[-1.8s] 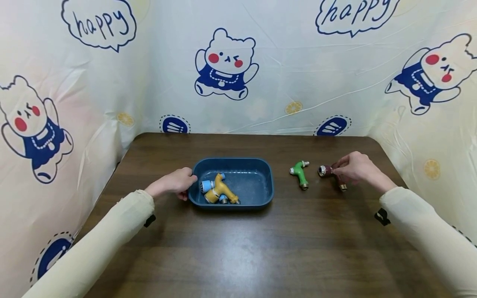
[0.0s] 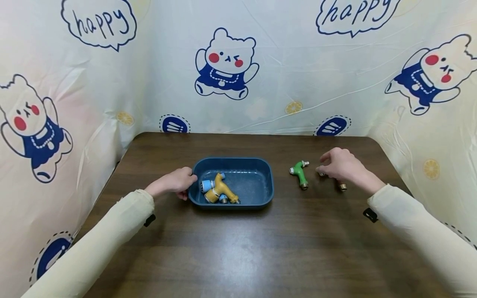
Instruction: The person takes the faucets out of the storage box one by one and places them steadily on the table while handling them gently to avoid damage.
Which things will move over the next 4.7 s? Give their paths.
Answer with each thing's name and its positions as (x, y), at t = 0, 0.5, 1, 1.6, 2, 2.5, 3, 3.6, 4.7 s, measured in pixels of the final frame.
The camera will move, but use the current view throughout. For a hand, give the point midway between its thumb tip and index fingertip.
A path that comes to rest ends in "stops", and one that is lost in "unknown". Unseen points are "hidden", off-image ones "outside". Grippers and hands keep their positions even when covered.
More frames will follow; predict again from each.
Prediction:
right hand: (312, 166) (309, 165) (304, 165) (299, 166) (296, 165) (292, 165) (286, 166) (279, 166) (269, 166)

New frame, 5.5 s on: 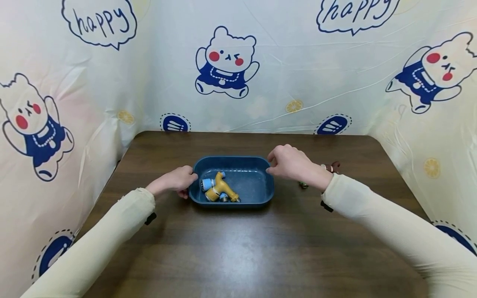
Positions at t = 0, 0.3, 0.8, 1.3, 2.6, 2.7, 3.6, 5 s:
right hand: (260, 166) (255, 167) (248, 169) (239, 171) (225, 181) (224, 182) (220, 189) (218, 192)

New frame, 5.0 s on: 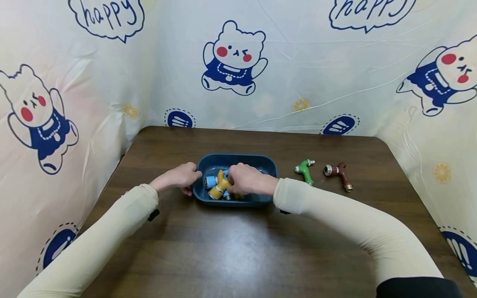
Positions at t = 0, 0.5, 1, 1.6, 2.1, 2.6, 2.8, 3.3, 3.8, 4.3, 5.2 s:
yellow faucet: (224, 185) (224, 184) (224, 183) (224, 181) (223, 182) (225, 181) (225, 180) (228, 179) (231, 180) (235, 180) (241, 179)
right hand: (223, 191) (222, 189) (223, 186) (221, 185) (220, 184) (222, 184) (222, 185) (225, 185) (229, 186) (234, 186) (240, 185)

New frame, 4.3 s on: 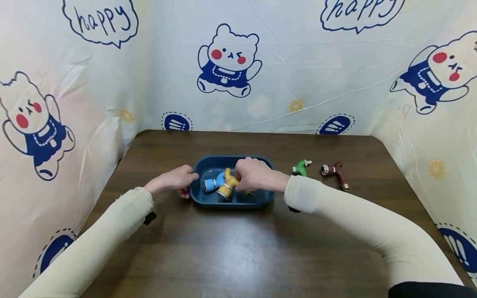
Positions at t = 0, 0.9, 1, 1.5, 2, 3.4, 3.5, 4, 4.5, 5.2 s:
yellow faucet: (232, 181) (237, 180) (238, 180) (242, 179) (246, 179) (255, 179) (256, 179) (260, 180) (264, 180) (268, 180)
right hand: (231, 188) (236, 187) (237, 187) (242, 187) (245, 186) (255, 186) (255, 186) (259, 188) (264, 188) (268, 187)

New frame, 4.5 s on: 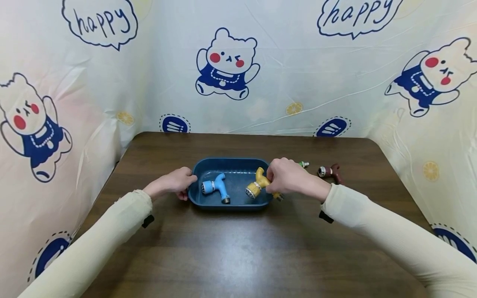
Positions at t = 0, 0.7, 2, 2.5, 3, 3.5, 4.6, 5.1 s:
yellow faucet: (262, 181) (266, 181) (272, 181) (274, 181) (277, 182) (280, 182) (288, 182) (291, 183)
right hand: (262, 189) (266, 189) (273, 189) (273, 188) (277, 189) (280, 189) (288, 189) (290, 190)

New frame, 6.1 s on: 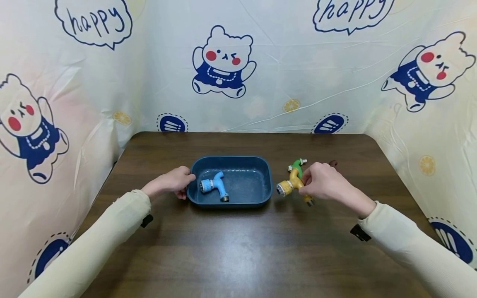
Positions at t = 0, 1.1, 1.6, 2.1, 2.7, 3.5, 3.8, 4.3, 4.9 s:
yellow faucet: (296, 182) (303, 188) (305, 190) (307, 194) (310, 198) stops
right hand: (296, 191) (301, 197) (304, 199) (306, 203) (308, 208) (309, 212) stops

